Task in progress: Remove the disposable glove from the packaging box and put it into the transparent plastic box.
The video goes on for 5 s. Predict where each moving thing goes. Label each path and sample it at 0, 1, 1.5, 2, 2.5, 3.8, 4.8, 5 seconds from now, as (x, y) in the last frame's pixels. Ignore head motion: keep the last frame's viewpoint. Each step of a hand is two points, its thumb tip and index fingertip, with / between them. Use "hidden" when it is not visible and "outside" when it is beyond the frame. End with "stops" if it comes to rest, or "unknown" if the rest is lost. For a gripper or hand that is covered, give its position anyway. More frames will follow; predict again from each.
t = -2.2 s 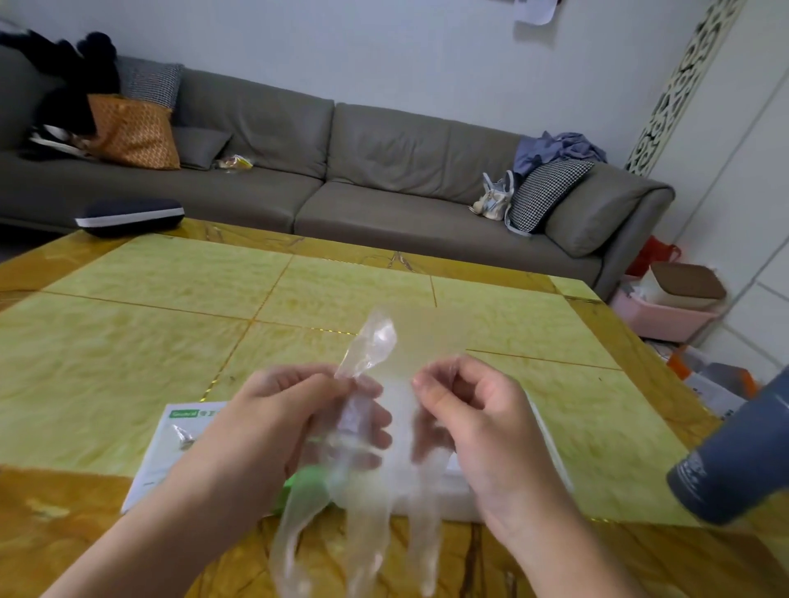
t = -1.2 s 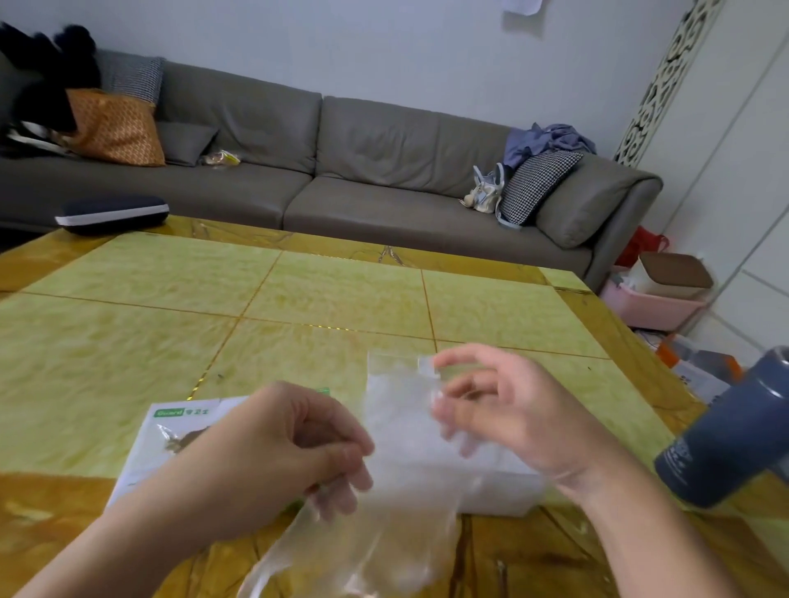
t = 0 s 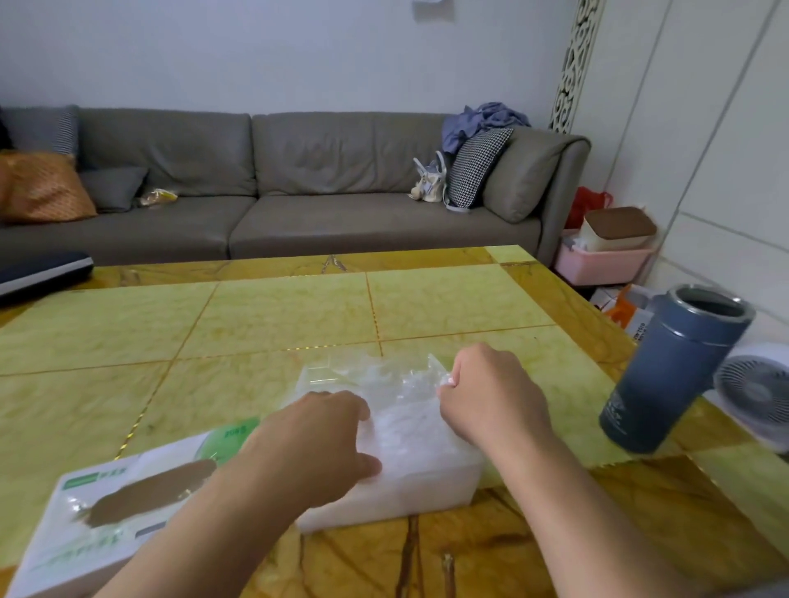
clear disposable glove: (397, 419) (392, 426) (392, 432) (396, 442) (395, 455) (392, 453) (369, 434) (369, 434)
white and green glove packaging box: (142, 508) (142, 508) (142, 508) (142, 508) (142, 508) (142, 508) (179, 495) (183, 496)
left hand: (385, 455)/(377, 405) (372, 437)/(385, 383) (380, 439)/(371, 414) (365, 461)/(348, 410) (336, 452)/(351, 412) (334, 463)/(341, 451) (188, 501)/(190, 503) (200, 495)/(216, 482)
right hand: (458, 386)/(467, 394) (416, 454)/(381, 400) (424, 457)/(395, 418) (420, 465)/(399, 424) (412, 478)/(413, 425) (428, 465)/(424, 442) (355, 427)/(315, 433) (303, 442)/(259, 445)

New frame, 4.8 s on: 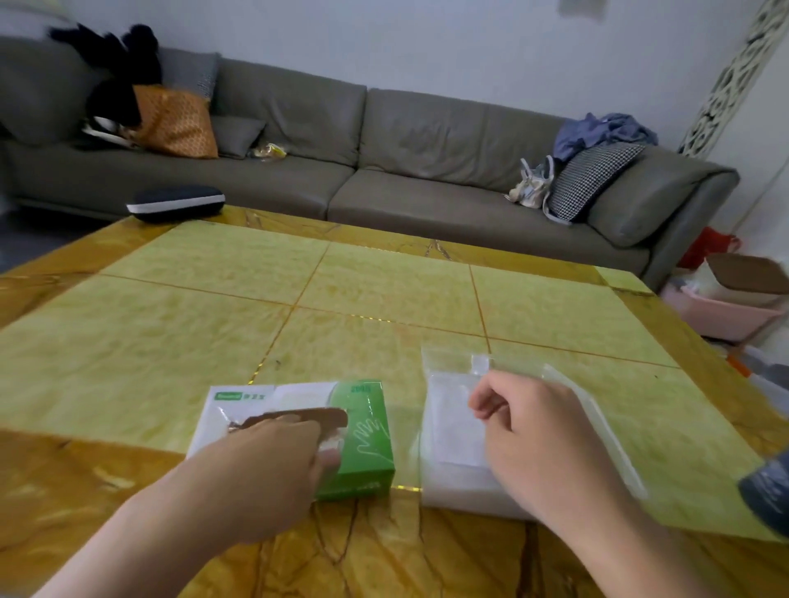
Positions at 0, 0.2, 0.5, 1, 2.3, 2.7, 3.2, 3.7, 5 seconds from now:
clear disposable glove: (459, 432) (459, 432) (459, 432) (459, 432) (526, 416) (518, 415) (521, 421) (513, 428) (504, 430)
white and green glove packaging box: (296, 432) (302, 434) (305, 423) (288, 414) (267, 412) stops
left hand: (335, 443)/(322, 443) (345, 440)/(348, 431) (335, 441)/(335, 457) (345, 464)/(345, 397) (553, 472)/(552, 472) (513, 452)/(492, 484) (499, 452)/(497, 424) (499, 434)/(525, 362) (464, 433)/(471, 438)
right hand: (510, 420)/(471, 415) (462, 420)/(419, 411) (359, 508)/(333, 459) (392, 473)/(347, 437) (562, 438)/(537, 437) (556, 458)/(525, 463) (533, 446)/(545, 418) (530, 443)/(512, 378) (526, 445)/(520, 425)

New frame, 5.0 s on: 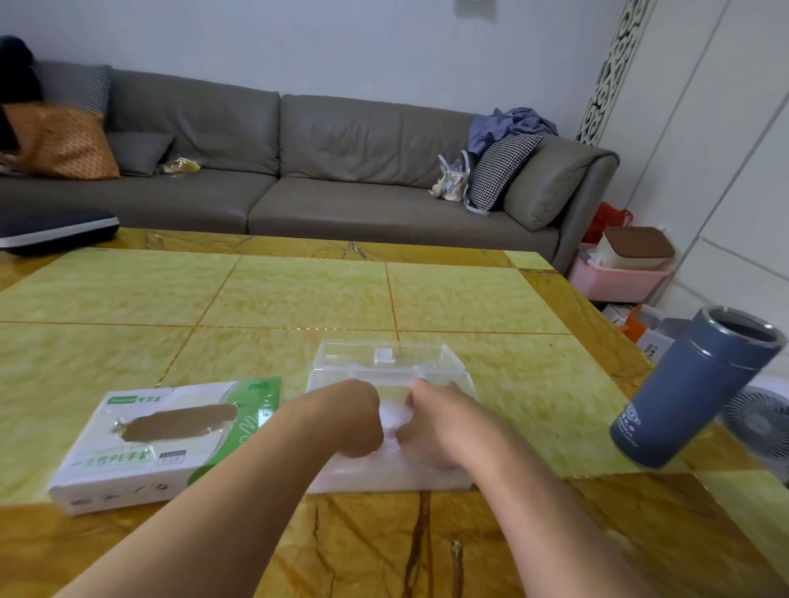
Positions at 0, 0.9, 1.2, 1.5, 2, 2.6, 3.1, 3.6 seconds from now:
clear disposable glove: (393, 417) (377, 400) (377, 400) hidden hidden hidden hidden hidden
transparent plastic box with lid: (391, 444) (383, 421) (377, 423) (364, 416) (356, 412) (337, 411) stops
white and green glove packaging box: (173, 440) (173, 440) (173, 440) (173, 440) (173, 440) (173, 440) (184, 422) (192, 412)
left hand: (355, 426)/(356, 430) (302, 387)/(311, 403) (271, 387)/(311, 382) (258, 347)/(301, 385) (293, 375)/(303, 371) (295, 379)/(281, 339) (248, 410)/(268, 382) (246, 403)/(279, 416)
right hand: (413, 428)/(414, 409) (451, 368)/(440, 376) (458, 376)/(441, 347) (459, 353)/(428, 353) (419, 368)/(426, 337) (340, 442)/(346, 387) (341, 435)/(342, 380) (361, 440)/(344, 377)

